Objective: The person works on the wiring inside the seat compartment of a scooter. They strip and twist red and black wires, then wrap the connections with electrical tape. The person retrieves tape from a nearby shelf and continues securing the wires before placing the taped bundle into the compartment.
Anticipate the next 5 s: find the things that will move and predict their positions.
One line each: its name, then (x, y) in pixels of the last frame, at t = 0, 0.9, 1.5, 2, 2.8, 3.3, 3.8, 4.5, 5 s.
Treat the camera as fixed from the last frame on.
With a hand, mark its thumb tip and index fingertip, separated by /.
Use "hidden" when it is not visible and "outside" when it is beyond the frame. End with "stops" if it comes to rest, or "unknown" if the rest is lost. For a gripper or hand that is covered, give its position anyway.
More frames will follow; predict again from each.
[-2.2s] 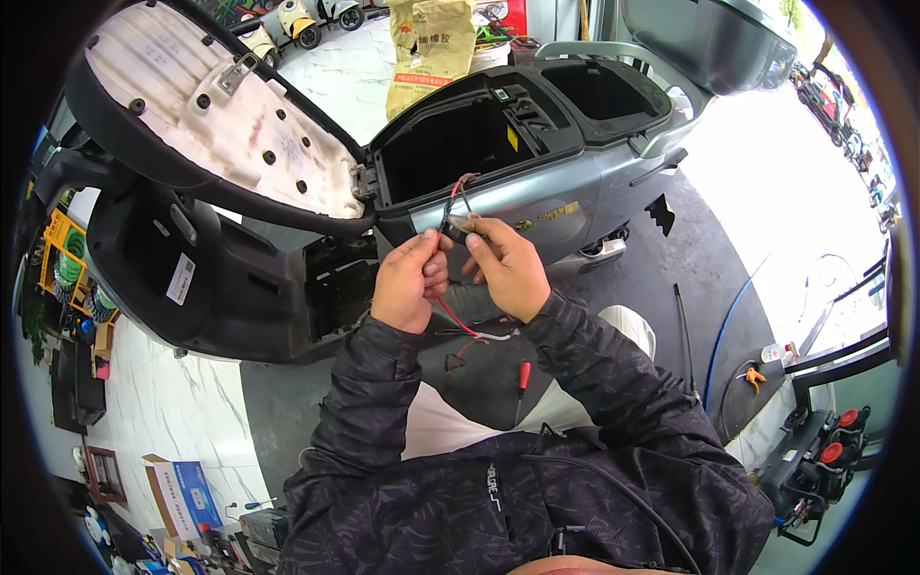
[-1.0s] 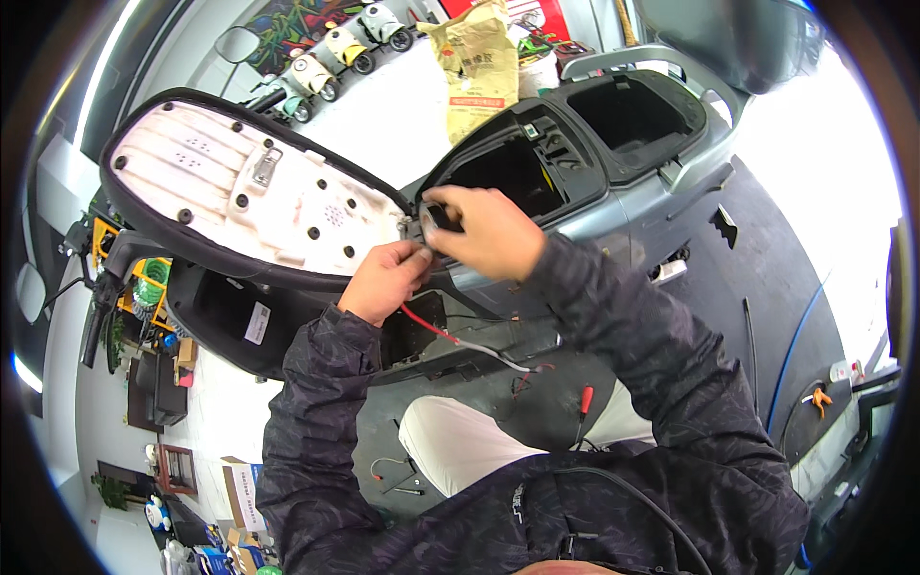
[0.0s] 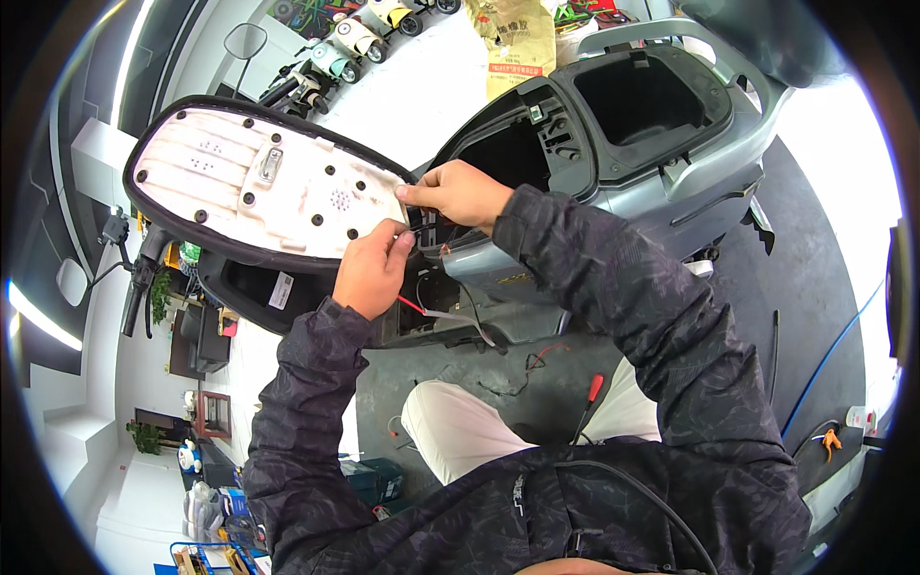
roll of black electrical tape: (442, 247) (418, 218) (415, 191) (433, 241) (429, 247) (445, 231) (424, 202) (451, 250) (443, 253)
red and black wire bundle: (414, 234) (420, 237) (413, 223) (413, 226) (427, 235) (432, 234) (433, 226) (433, 251) (429, 241)
left hand: (411, 238)/(404, 240) (427, 241)/(409, 242) (416, 226)/(424, 228) (412, 221)/(416, 222) (436, 267)/(418, 232) (445, 241)/(427, 231) (432, 235)/(430, 241) (429, 222)/(421, 263) (452, 276)/(416, 264)
right hand: (396, 195)/(415, 211) (404, 203)/(430, 222) (412, 205)/(425, 212) (448, 248)/(445, 235) (451, 243)/(453, 230) (428, 213)/(452, 232) (433, 212)/(430, 213) (468, 254)/(456, 255) (447, 219)/(444, 223)

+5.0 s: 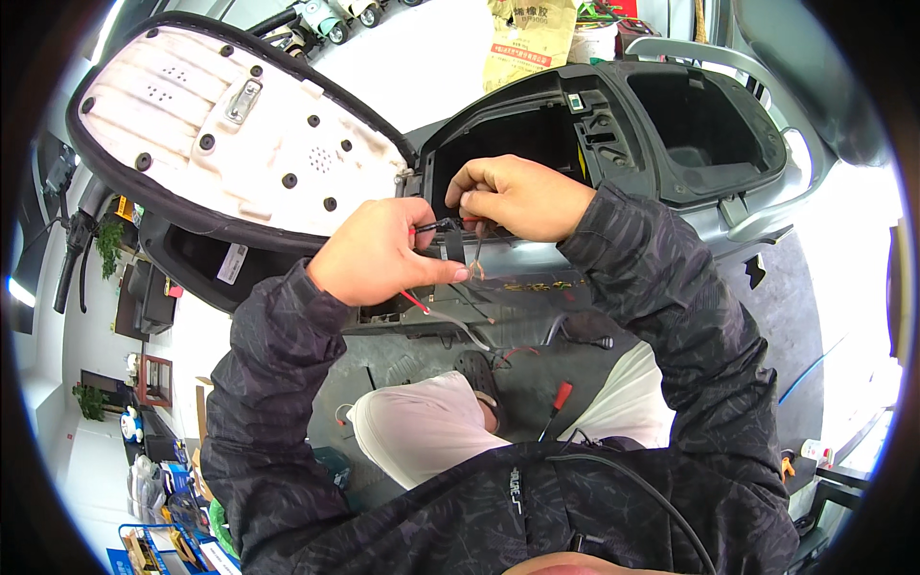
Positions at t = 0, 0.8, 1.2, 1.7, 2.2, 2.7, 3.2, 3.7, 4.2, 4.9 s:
roll of black electrical tape: (451, 246) (449, 214) (448, 199) (459, 246) (457, 237) (460, 219) (444, 176) (445, 168) (444, 218) (451, 229)
red and black wire bundle: (434, 227) (452, 211) (427, 216) (423, 225) (427, 221) (436, 210) (450, 201) (438, 197) (417, 212) (435, 213)
left hand: (461, 277)/(413, 254) (451, 216)/(438, 214) (426, 206)/(424, 230) (446, 241)/(423, 244) (431, 225)/(419, 221) (458, 224)/(435, 214) (445, 214)/(429, 219) (433, 199)/(431, 218) (419, 182)/(405, 218) (453, 242)/(420, 236)
right hand: (461, 204)/(452, 207) (440, 185)/(450, 199) (468, 216)/(455, 211) (462, 206)/(453, 202) (445, 205)/(438, 206) (449, 196)/(441, 200) (446, 166)/(438, 152) (458, 171)/(442, 146) (448, 193)/(432, 182) (462, 269)/(450, 209)

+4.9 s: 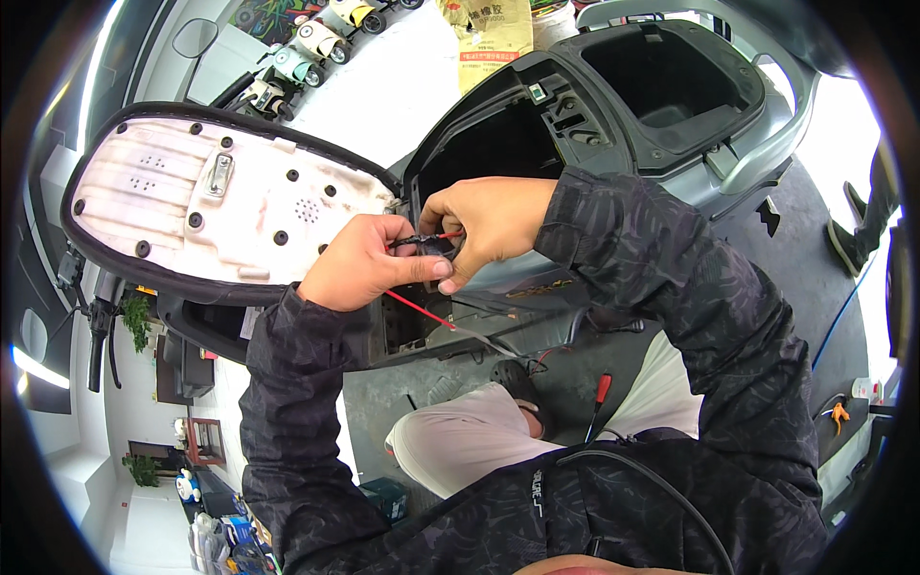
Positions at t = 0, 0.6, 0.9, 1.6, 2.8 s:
roll of black electrical tape: (438, 252) (422, 202) (425, 189) (420, 244) (434, 254)
red and black wire bundle: (420, 240) (425, 225) (427, 218) (400, 248) (416, 237)
left hand: (442, 265)/(411, 265) (433, 233)/(413, 232) (425, 227)/(416, 226) (409, 209)/(412, 241) (436, 281)/(410, 256)
right hand: (455, 289)/(436, 232) (416, 208)/(437, 229) (422, 193)/(436, 211) (452, 272)/(451, 252) (449, 255)/(432, 229)

